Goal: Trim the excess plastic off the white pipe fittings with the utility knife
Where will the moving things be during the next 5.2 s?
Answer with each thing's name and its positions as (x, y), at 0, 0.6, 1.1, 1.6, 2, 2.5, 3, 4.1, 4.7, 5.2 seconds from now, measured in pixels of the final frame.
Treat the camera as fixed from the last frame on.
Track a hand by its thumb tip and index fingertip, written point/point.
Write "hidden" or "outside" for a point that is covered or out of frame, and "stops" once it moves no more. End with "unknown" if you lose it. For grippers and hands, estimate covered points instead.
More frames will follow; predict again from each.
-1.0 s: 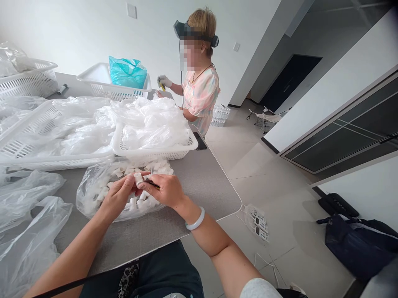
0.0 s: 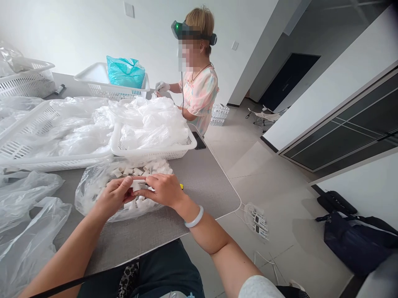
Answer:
white plastic tee pipe fitting: (138, 185) (139, 176) (141, 178) (139, 177) (136, 178) (138, 179) hidden (139, 178) stops
left hand: (135, 175)/(149, 179) (136, 176)/(146, 173) (141, 181)/(145, 176) (140, 182)/(144, 172) (139, 182)/(139, 174) (131, 180)/(132, 178) unknown
right hand: (130, 193)/(147, 188) (137, 184)/(151, 186) (137, 183)/(153, 186) (134, 183)/(151, 183) (137, 184)/(150, 187) (136, 183)/(148, 187) (132, 185)/(150, 184) (139, 180)/(152, 185) (138, 181)/(151, 188) (141, 177)/(153, 185)

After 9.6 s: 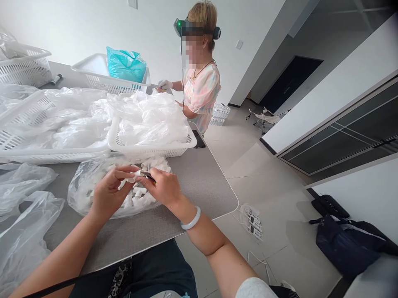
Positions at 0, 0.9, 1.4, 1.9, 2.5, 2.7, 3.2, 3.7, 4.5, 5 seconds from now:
left hand: (137, 177)/(129, 180) (140, 180)/(130, 176) (140, 178)/(140, 174) (139, 177)/(139, 173) (142, 178)/(141, 172) (141, 177)/(139, 170) (133, 175)/(139, 168) (136, 176)/(136, 169) (138, 181)/(135, 169) (136, 178)/(136, 165)

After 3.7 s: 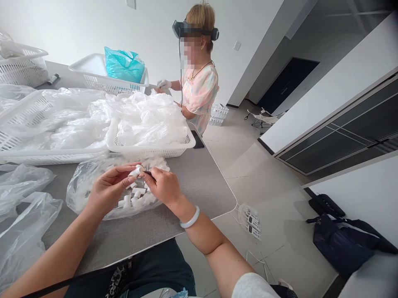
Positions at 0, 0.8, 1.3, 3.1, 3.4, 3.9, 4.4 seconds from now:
left hand: (135, 177)/(135, 170) (137, 181)/(134, 169) (135, 178)/(135, 165) (134, 178)/(133, 178) (134, 178)/(135, 179) (135, 180)/(136, 175) (136, 179)/(138, 174)
right hand: (136, 176)/(148, 182) (133, 177)/(146, 184) (133, 176)/(146, 183) (132, 179)/(147, 184) (129, 183)/(148, 184) (127, 184)/(150, 184) (132, 181)/(149, 182)

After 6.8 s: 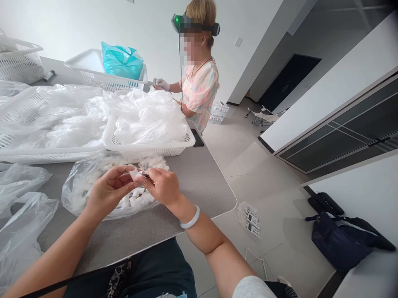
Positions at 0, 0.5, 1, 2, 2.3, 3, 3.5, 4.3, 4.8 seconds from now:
left hand: (139, 182)/(135, 171) (137, 183)/(137, 169) (133, 179)/(137, 167) (130, 175)/(137, 168) (129, 174)/(136, 168) (132, 171)/(137, 170) (130, 169)/(136, 173) (131, 170)/(135, 169) (136, 176)/(139, 169)
right hand: (128, 179)/(146, 184) (131, 179)/(147, 184) (126, 182)/(146, 183) (129, 180)/(147, 182) (128, 182)/(146, 180) (133, 180)/(147, 181) (133, 180)/(148, 182) (135, 177)/(148, 182) (143, 170)/(146, 173)

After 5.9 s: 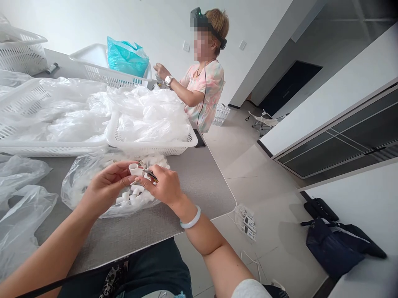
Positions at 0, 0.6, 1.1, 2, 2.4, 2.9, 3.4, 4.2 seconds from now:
yellow utility knife: (162, 181) (162, 181) (176, 177) (173, 182) stops
white plastic tee pipe fitting: (136, 170) (136, 170) (136, 171) (125, 172) (119, 189) (125, 172) (122, 171) (123, 165)
left hand: (139, 179)/(138, 165) (137, 177)/(135, 168) (136, 174)/(135, 170) (123, 177)/(127, 169) (115, 194)/(114, 184) (119, 179)/(123, 164) (121, 175)/(126, 167) (117, 163)/(125, 162)
right hand: (131, 179)/(147, 179) (133, 176)/(148, 182) (157, 161)/(160, 166) (144, 176)/(132, 181) (119, 187)/(117, 177) (130, 169)/(128, 166) (124, 169)/(126, 168) (118, 171)/(117, 161)

